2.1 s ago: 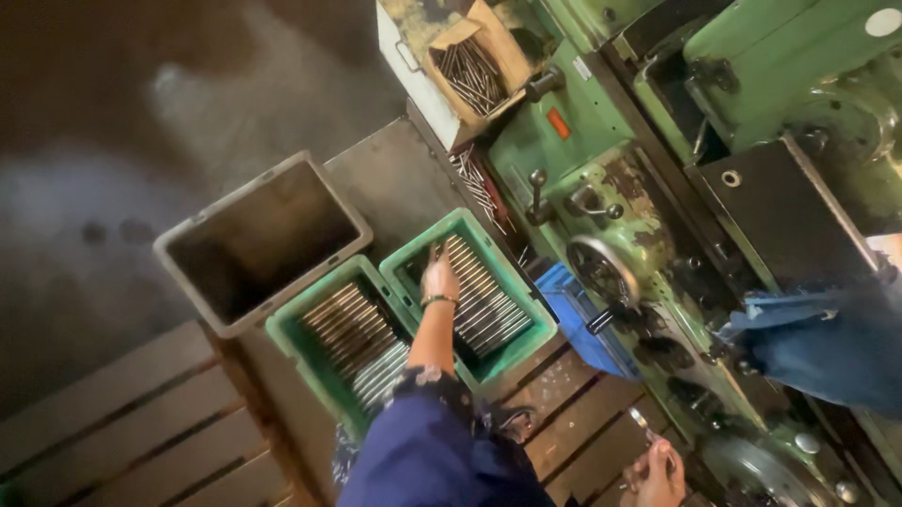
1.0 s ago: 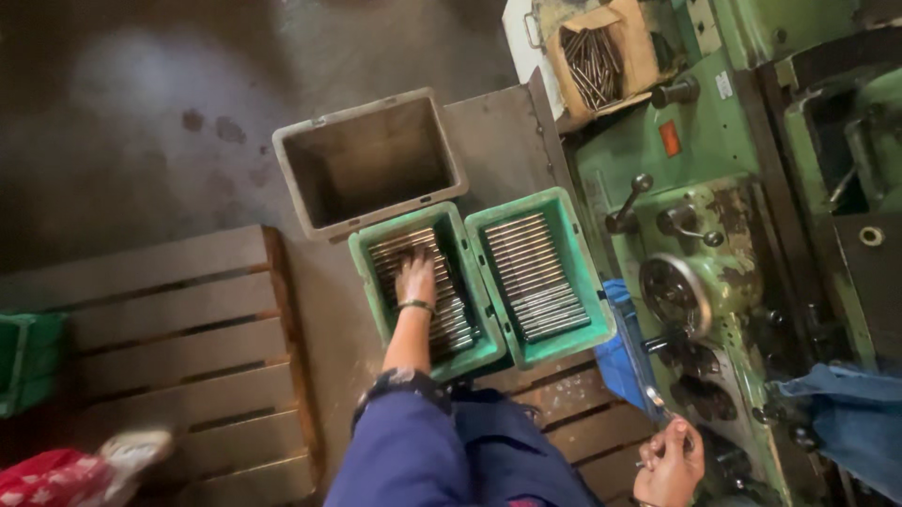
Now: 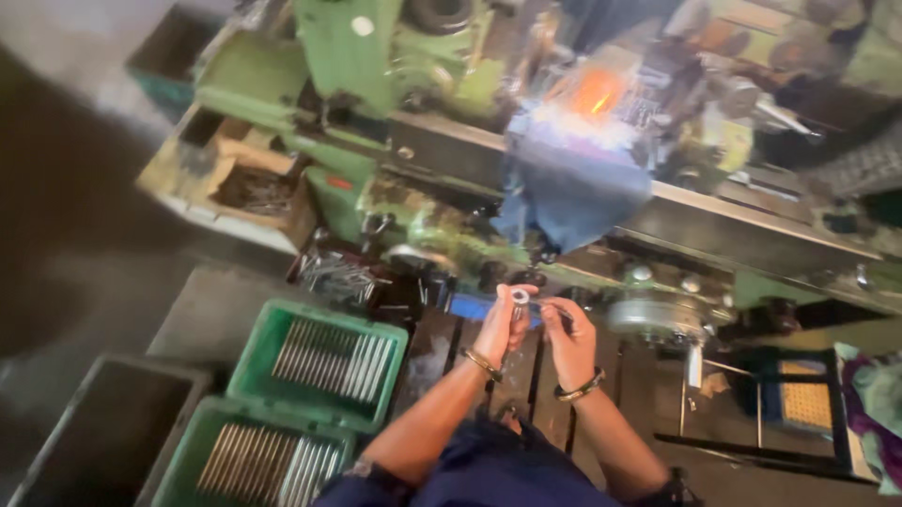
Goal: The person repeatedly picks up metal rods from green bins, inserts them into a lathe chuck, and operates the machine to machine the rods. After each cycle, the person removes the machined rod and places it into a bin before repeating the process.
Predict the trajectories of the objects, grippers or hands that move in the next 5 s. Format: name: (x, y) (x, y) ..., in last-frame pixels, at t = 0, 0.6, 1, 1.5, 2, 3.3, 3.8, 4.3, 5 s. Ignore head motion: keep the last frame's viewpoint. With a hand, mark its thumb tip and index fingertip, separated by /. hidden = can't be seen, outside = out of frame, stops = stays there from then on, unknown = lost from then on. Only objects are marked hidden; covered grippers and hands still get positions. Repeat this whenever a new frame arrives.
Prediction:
steel rod: (516, 313) (575, 313) (577, 330) (581, 350) (600, 352) (619, 327) (573, 271) (675, 34) (603, 89)
ring-shaped metal drive dog: (520, 297) (585, 301) (615, 317) (617, 301) (649, 306) hidden (544, 249) (655, 2) hidden
small metal key wrench: (543, 303) (597, 317) (605, 333) (630, 314) (655, 317) (752, 303) (848, 199) hidden hidden
tailstock lever with black knob: (782, 117) (782, 117) (782, 117) (782, 117) (782, 117) (782, 117) (782, 117) (748, 109) (737, 119)
left hand: (500, 284)/(535, 294) (551, 273)/(581, 301) (590, 287)/(591, 302) (566, 269)/(590, 302) (593, 273)/(612, 306) (597, 287)/(592, 289) (544, 262)/(528, 249) (650, 32)/(648, 36) (590, 85)/(592, 92)
right hand: (547, 310)/(543, 304) (597, 319)/(591, 309) (632, 330)/(612, 340) (634, 320)/(636, 310) (668, 324)/(672, 315) (750, 304)/(749, 300) (846, 189)/(833, 181) (772, 123)/(776, 123) (766, 139)/(768, 132)

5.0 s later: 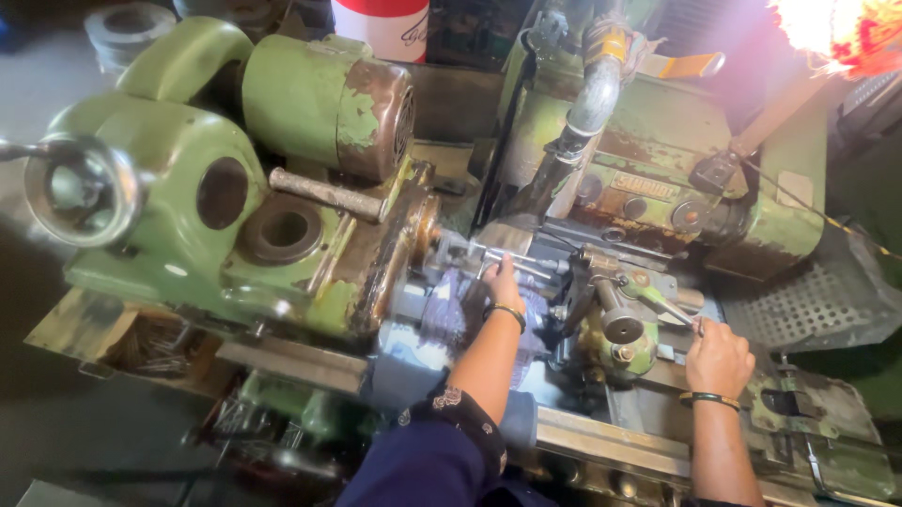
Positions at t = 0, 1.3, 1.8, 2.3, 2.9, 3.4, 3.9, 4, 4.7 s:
steel rod: (513, 268) (507, 257) (500, 258) (497, 255) (510, 251) (517, 245) stops
steel rod: (507, 253) (511, 242) (505, 288) (503, 285) (501, 281) (562, 329) (716, 449) outside outside
ring-shaped metal drive dog: (472, 246) (482, 235) hidden hidden hidden hidden (702, 370) (703, 472) outside
tailstock lever with black knob: (665, 306) (655, 314) (663, 313) (666, 314) (657, 310) (687, 311) stops
left hand: (506, 254)/(511, 260) (500, 238)/(502, 242) (496, 249)/(494, 252) (491, 250)/(486, 253) (488, 248)/(490, 249) (483, 240)/(482, 242) (662, 395)/(666, 387) (675, 495)/(677, 487) outside/(491, 486)
right hand: (698, 334)/(701, 325) (682, 342)/(687, 343) (689, 336)/(697, 337) (688, 333)/(694, 338) (679, 335)/(685, 341) (759, 355)/(757, 341) outside/(712, 505) outside (546, 464)/(539, 443)

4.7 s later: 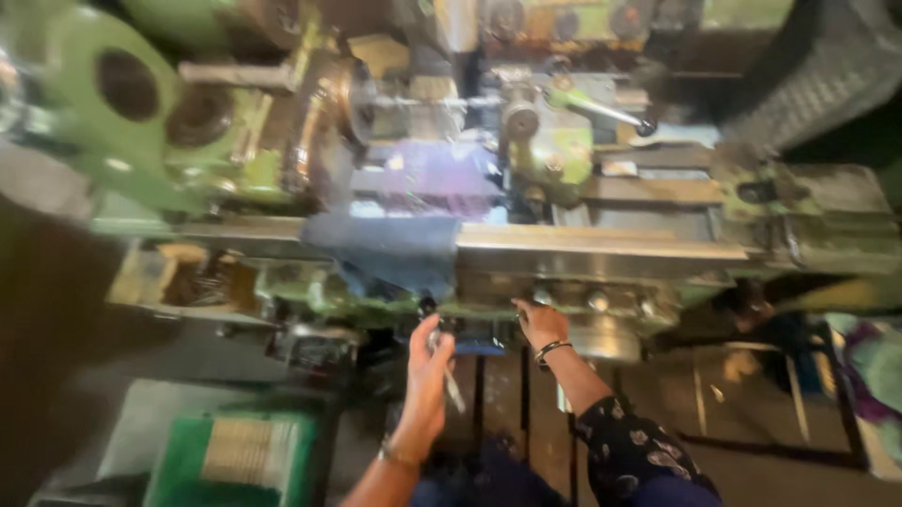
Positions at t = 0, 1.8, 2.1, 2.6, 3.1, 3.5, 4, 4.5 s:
steel rod: (450, 380) hidden (483, 362) (500, 375) (467, 364) (440, 355) (477, 386) (451, 370)
small metal key wrench: hidden hidden (549, 359) (541, 394) (534, 392) (532, 448) (538, 411) (527, 442)
flat metal snap gauge: hidden hidden (528, 350) (527, 375) (524, 378) (525, 409) (524, 383) (521, 407)
left hand: (448, 343)/(436, 320) (398, 334)/(406, 326) (440, 330)/(445, 311) (460, 342)/(471, 337) (465, 342)/(468, 344) (400, 317)/(393, 324) (418, 343)/(418, 348) (403, 334)/(401, 339)
right hand: (526, 316)/(517, 301) (486, 294)/(484, 294) (531, 355)/(525, 351) (526, 385)/(533, 358) (517, 387)/(530, 359) (526, 408)/(536, 381) (522, 385)/(526, 359) (519, 404)/(522, 377)

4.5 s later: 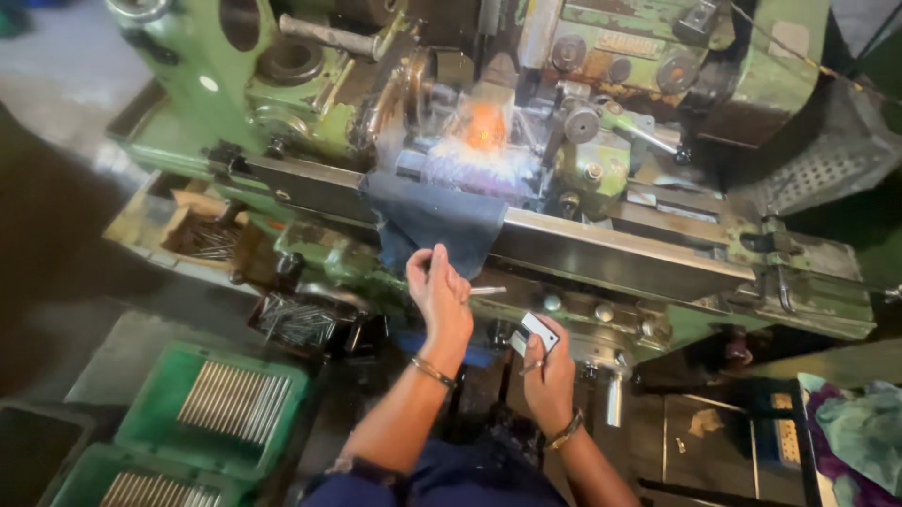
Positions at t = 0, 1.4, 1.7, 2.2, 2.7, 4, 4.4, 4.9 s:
steel rod: (479, 292) (395, 330) (460, 353) hidden hidden (303, 329) (268, 373) hidden
ring-shaped metal drive dog: hidden hidden (452, 307) (489, 309) (460, 317) (413, 260) (380, 298) (343, 294)
small metal key wrench: (534, 366) hidden (486, 299) hidden hidden (425, 323) (401, 345) (366, 335)
left hand: (444, 249)/(438, 255) (368, 301)/(347, 299) (475, 295)/(470, 301) (516, 299)/(499, 302) (486, 305)/(463, 315) (304, 337)/(302, 330) (270, 378)/(272, 368) (227, 386)/(219, 380)
right hand: (534, 331)/(539, 311) (502, 290)/(498, 297) (507, 296)/(497, 300) (527, 297)/(511, 306) (491, 305)/(482, 321) (436, 264)/(431, 269) (398, 298)/(400, 303) (356, 290)/(361, 296)

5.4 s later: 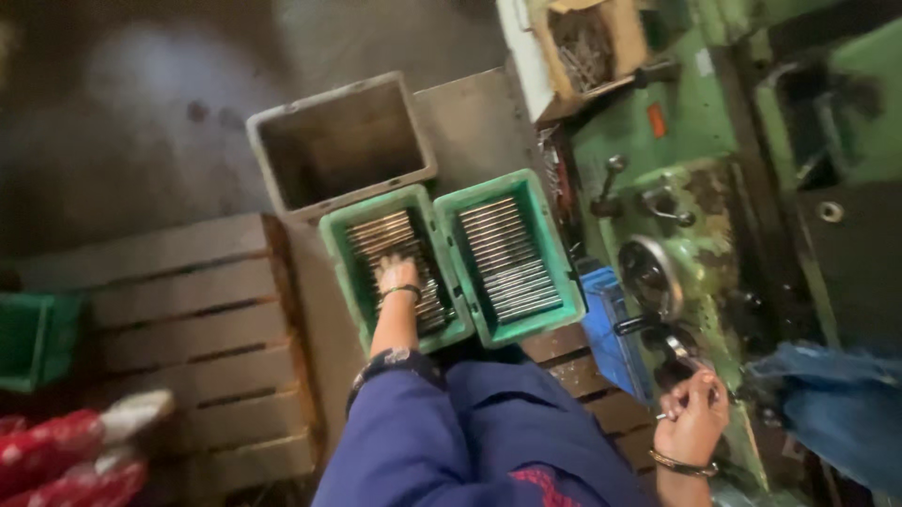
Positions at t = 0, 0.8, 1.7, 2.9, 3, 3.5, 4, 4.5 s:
steel rod: hidden (713, 378) outside outside outside outside hidden hidden
ring-shaped metal drive dog: (675, 345) (782, 447) outside outside outside outside outside outside
small metal key wrench: (665, 414) (806, 486) outside outside outside outside outside hidden
left hand: (412, 275)/(410, 263) (724, 369)/(720, 395) outside outside outside outside outside outside
right hand: (706, 372)/(697, 369) (806, 495)/(800, 475) outside outside outside outside outside outside

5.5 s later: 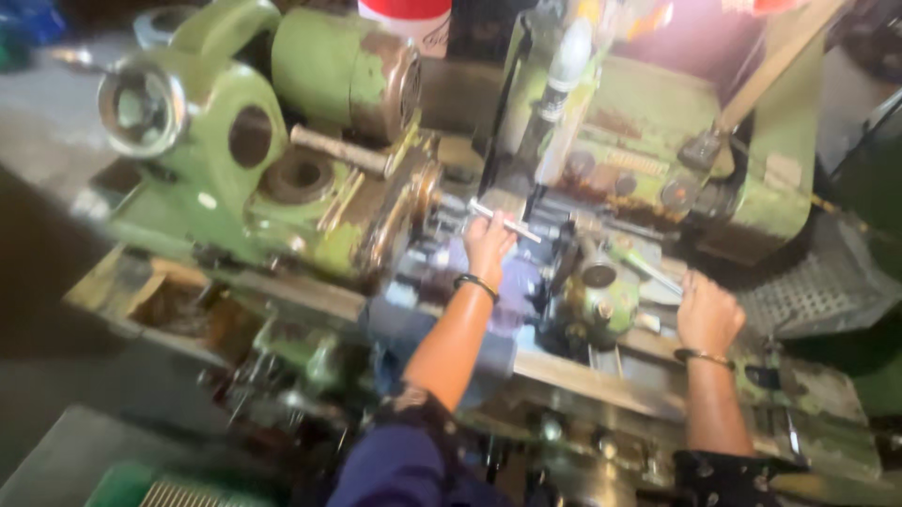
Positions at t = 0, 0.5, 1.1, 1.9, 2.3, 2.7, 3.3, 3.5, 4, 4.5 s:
steel rod: (499, 216) (500, 213) hidden hidden (496, 258) (508, 258) (546, 227) (543, 305) (479, 491) outside
ring-shaped metal drive dog: (471, 210) (472, 209) hidden hidden hidden hidden (508, 201) (505, 271) (437, 378) (374, 478)
ring-shaped metal drive dog: (474, 206) (473, 214) (473, 220) (471, 221) (469, 225) (468, 224) (471, 201) stops
tailstock lever with black knob: (654, 273) (647, 273) (639, 275) (638, 280) (636, 281) (648, 274) (658, 263) stops
left hand: (497, 217)/(501, 219) (492, 206)/(495, 213) (493, 217)/(490, 224) (490, 220)/(488, 226) (489, 223)/(489, 230) (489, 222)/(495, 226) (536, 209)/(527, 190) (538, 279)/(532, 259) (477, 438)/(478, 423) (403, 482)/(405, 463)
right hand: (685, 282)/(684, 282) (665, 292)/(669, 290) (658, 295)/(659, 294) (654, 295)/(660, 299) (656, 296)/(659, 295) (671, 290)/(673, 276) (677, 455)/(679, 445) (651, 449)/(653, 451) (566, 461)/(575, 445) (534, 453)/(535, 448)

